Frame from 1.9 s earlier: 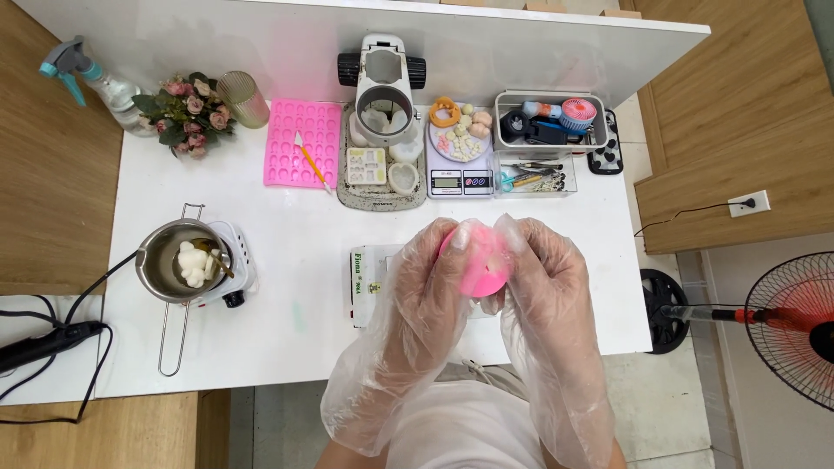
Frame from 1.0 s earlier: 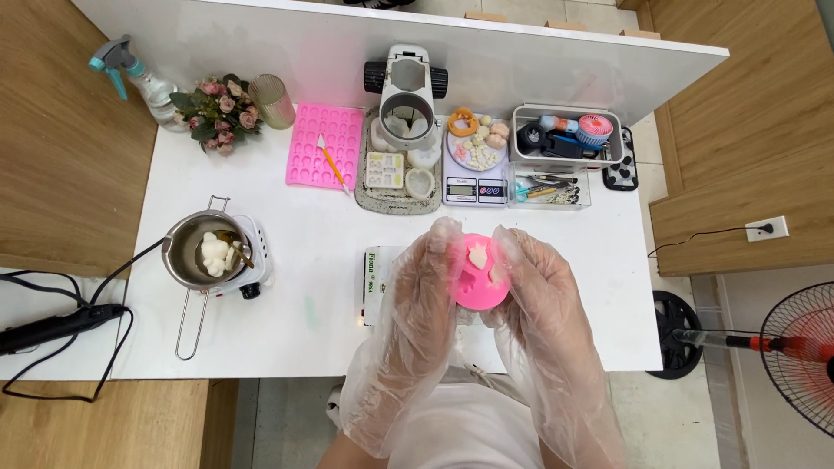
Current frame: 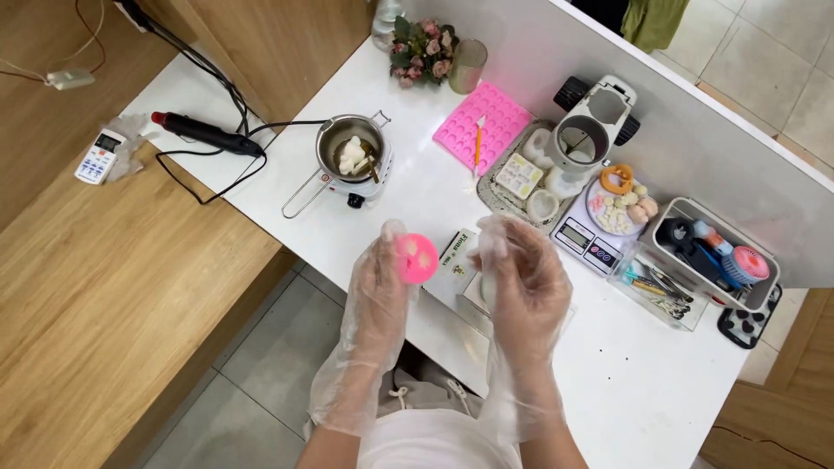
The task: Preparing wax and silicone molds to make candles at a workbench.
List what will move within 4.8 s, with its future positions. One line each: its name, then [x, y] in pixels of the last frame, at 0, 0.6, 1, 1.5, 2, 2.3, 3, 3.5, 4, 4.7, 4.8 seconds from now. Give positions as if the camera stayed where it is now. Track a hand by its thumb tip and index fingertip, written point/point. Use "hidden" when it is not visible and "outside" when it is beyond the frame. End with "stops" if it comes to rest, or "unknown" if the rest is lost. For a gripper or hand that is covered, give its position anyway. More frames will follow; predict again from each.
small round pink silicone mold: [414, 258] [312, 202] [283, 152] [274, 124] [301, 122] [294, 113] [304, 131] [311, 135] [317, 125] [297, 110] [292, 109]
left hand: [391, 242]/[399, 227] [293, 180]/[309, 187] [267, 128]/[285, 143] [262, 95]/[286, 113] [286, 96]/[301, 112] [282, 96]/[296, 113] [292, 121]/[297, 125] [307, 111]/[311, 127] [308, 115]/[313, 124] [286, 83]/[302, 114] [279, 75]/[298, 112]
right hand: [492, 240]/[500, 219] [335, 201]/[354, 174] [277, 165]/[290, 137] [278, 116]/[289, 116] [319, 105]/[328, 105] [325, 110]/[335, 115] [287, 143]/[312, 124] [331, 140]/[335, 143] [341, 121]/[344, 122] [472, 120]/[486, 112] [468, 126]/[487, 119]

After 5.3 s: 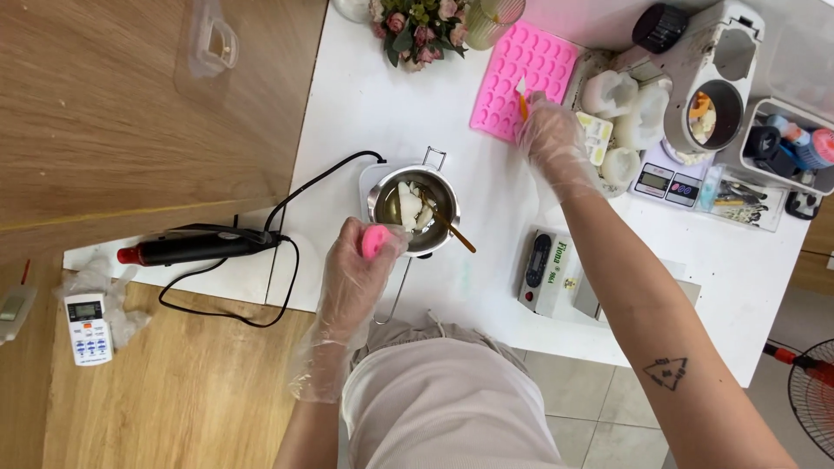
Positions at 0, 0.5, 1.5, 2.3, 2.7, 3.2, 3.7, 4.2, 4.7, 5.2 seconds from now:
small round pink silicone mold: [375, 241] [382, 243] [394, 259] [391, 259] [392, 261] [395, 263] [396, 260] [387, 258] [382, 257] [390, 261]
orange sculpting tool with white tips: [525, 109] [551, 151] [478, 317] [456, 312] [455, 312] [449, 314] [444, 313] [468, 294] [472, 289] [473, 299]
left hand: [396, 237]/[387, 241] [389, 235]/[376, 235] [388, 228]/[399, 236] [375, 227]/[399, 258] [376, 229]/[401, 254] [378, 230]/[404, 261] [376, 230]/[407, 257] [369, 225]/[395, 255] [361, 226]/[385, 252] [373, 230]/[397, 251]
right hand: [531, 113]/[540, 98] [554, 137]/[541, 127] [451, 300]/[451, 285] [438, 298]/[435, 282] [440, 300]/[432, 282] [434, 302]/[428, 287] [435, 291]/[428, 278] [439, 281]/[443, 272] [445, 281]/[448, 279] [444, 286]/[451, 282]

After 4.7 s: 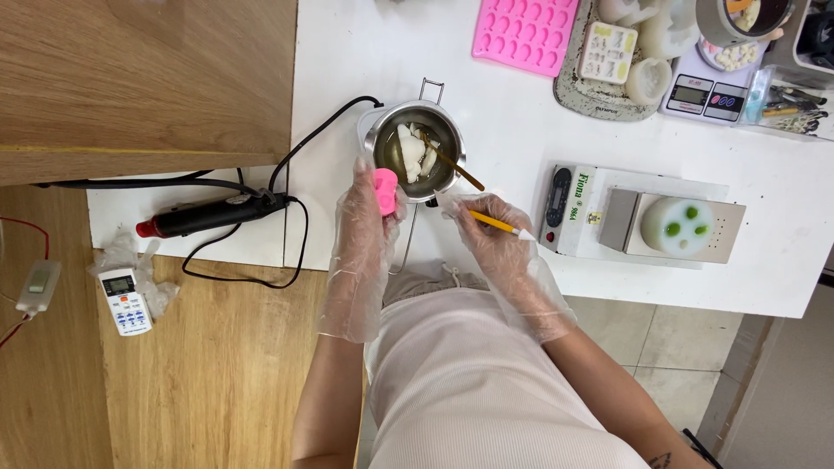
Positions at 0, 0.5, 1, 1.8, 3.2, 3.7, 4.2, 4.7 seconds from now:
small round pink silicone mold: [384, 191] [392, 194] [398, 197] [402, 194] [382, 194] [377, 192] [380, 193] [397, 200]
orange sculpting tool with white tips: [485, 219] [484, 225] [467, 241] [482, 223] [469, 235] [468, 234] [469, 236] [485, 238]
left hand: [357, 158]/[387, 187] [369, 159]/[401, 184] [377, 163]/[408, 186] [377, 161]/[412, 182] [355, 160]/[386, 180] [349, 157]/[382, 177] [356, 158]/[384, 179] [379, 162]/[406, 188]
right hand: [455, 212]/[458, 210] [451, 213]/[458, 208] [445, 232]/[437, 210] [445, 212]/[446, 206] [458, 224]/[451, 210] [453, 207]/[449, 208] [452, 220]/[441, 212] [450, 226]/[457, 220]

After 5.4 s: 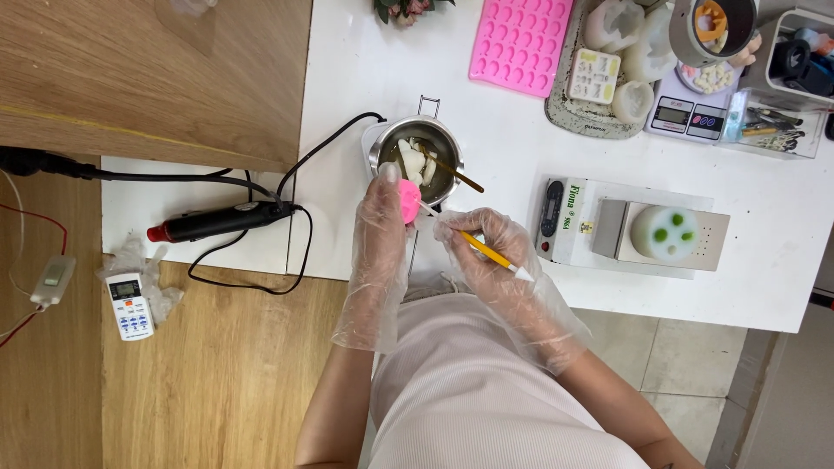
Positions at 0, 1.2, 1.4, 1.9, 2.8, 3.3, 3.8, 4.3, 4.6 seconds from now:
small round pink silicone mold: [407, 201] [402, 197] [406, 198] [407, 199] [410, 200] [412, 199] [405, 193] [409, 186] [403, 171]
orange sculpting tool with white tips: [480, 245] [458, 247] [456, 245] [456, 244] [461, 246] [446, 250] [477, 234] [467, 228] [479, 235]
left hand: [390, 167]/[408, 177] [389, 169]/[398, 175] [393, 174]/[403, 180] [399, 184]/[401, 188] [403, 184]/[405, 186] [407, 181]/[408, 193] [390, 170]/[395, 176] stops
right hand: [450, 233]/[445, 232] [437, 229]/[439, 221] [434, 234]/[431, 226] [434, 237]/[431, 226] [440, 240]/[437, 227] [437, 234]/[433, 233] [450, 217]/[446, 214] stops

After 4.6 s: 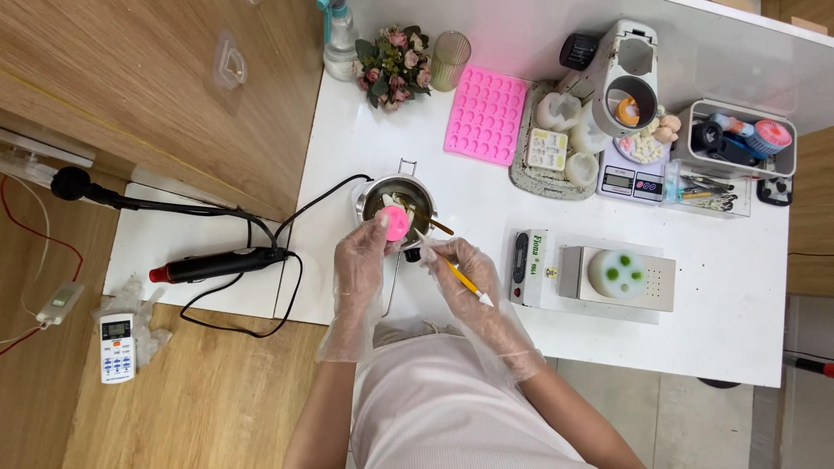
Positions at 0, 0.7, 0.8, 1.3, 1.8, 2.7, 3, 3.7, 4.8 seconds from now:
small round pink silicone mold: [394, 223] [387, 233] [382, 230] [387, 232] [389, 235] [395, 240] [395, 241] [371, 237] [393, 242]
orange sculpting tool with white tips: [459, 274] [437, 272] [439, 274] [440, 276] [445, 277] [425, 291] [429, 290] [475, 267] [443, 276]
left hand: [386, 220]/[392, 224] [386, 225]/[379, 237] [382, 223]/[375, 238] [386, 227]/[379, 242] [384, 233]/[382, 248] [400, 238]/[393, 249] [398, 237]/[392, 253] [372, 229]/[364, 250] [396, 236]/[388, 253]
right hand: [431, 255]/[432, 251] [414, 259]/[422, 260] [414, 261]/[422, 262] [416, 262]/[421, 263] [417, 265]/[421, 267] [416, 277]/[417, 277] [418, 272]/[427, 292] [447, 254]/[446, 256] [419, 269]/[420, 265]

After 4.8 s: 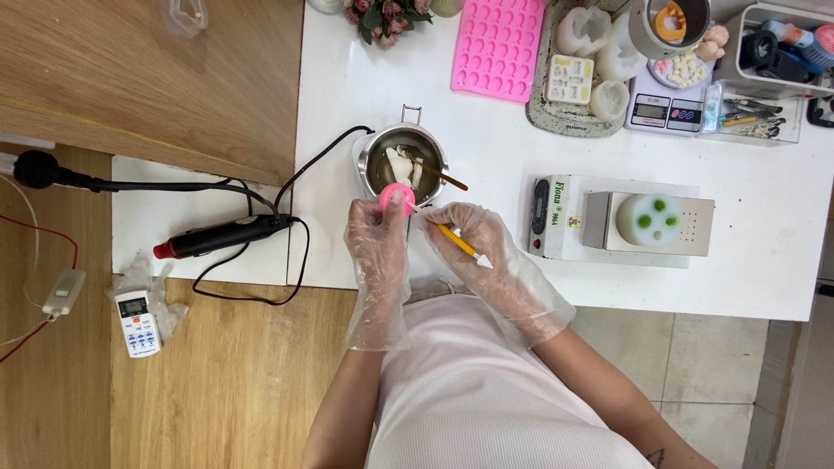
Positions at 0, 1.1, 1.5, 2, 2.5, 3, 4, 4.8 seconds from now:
small round pink silicone mold: [396, 199] [400, 207] [393, 204] [374, 189] [376, 196] [383, 192] [380, 188] [373, 200]
orange sculpting tool with white tips: [452, 236] [453, 243] [455, 243] [548, 228] [481, 204] [470, 202] [508, 172] [493, 134]
left hand: [399, 193]/[392, 212] [403, 200]/[395, 218] [396, 194]/[387, 216] [375, 178]/[364, 203] [379, 185]/[368, 209] [383, 181]/[373, 203] [383, 177]/[373, 203] [374, 189]/[365, 211]
right hand: [425, 230]/[427, 225] [430, 238]/[428, 230] [438, 227]/[436, 224] [525, 205]/[527, 210] [468, 193]/[473, 191] [460, 189]/[457, 189] [485, 167]/[496, 164] [464, 141]/[478, 136]

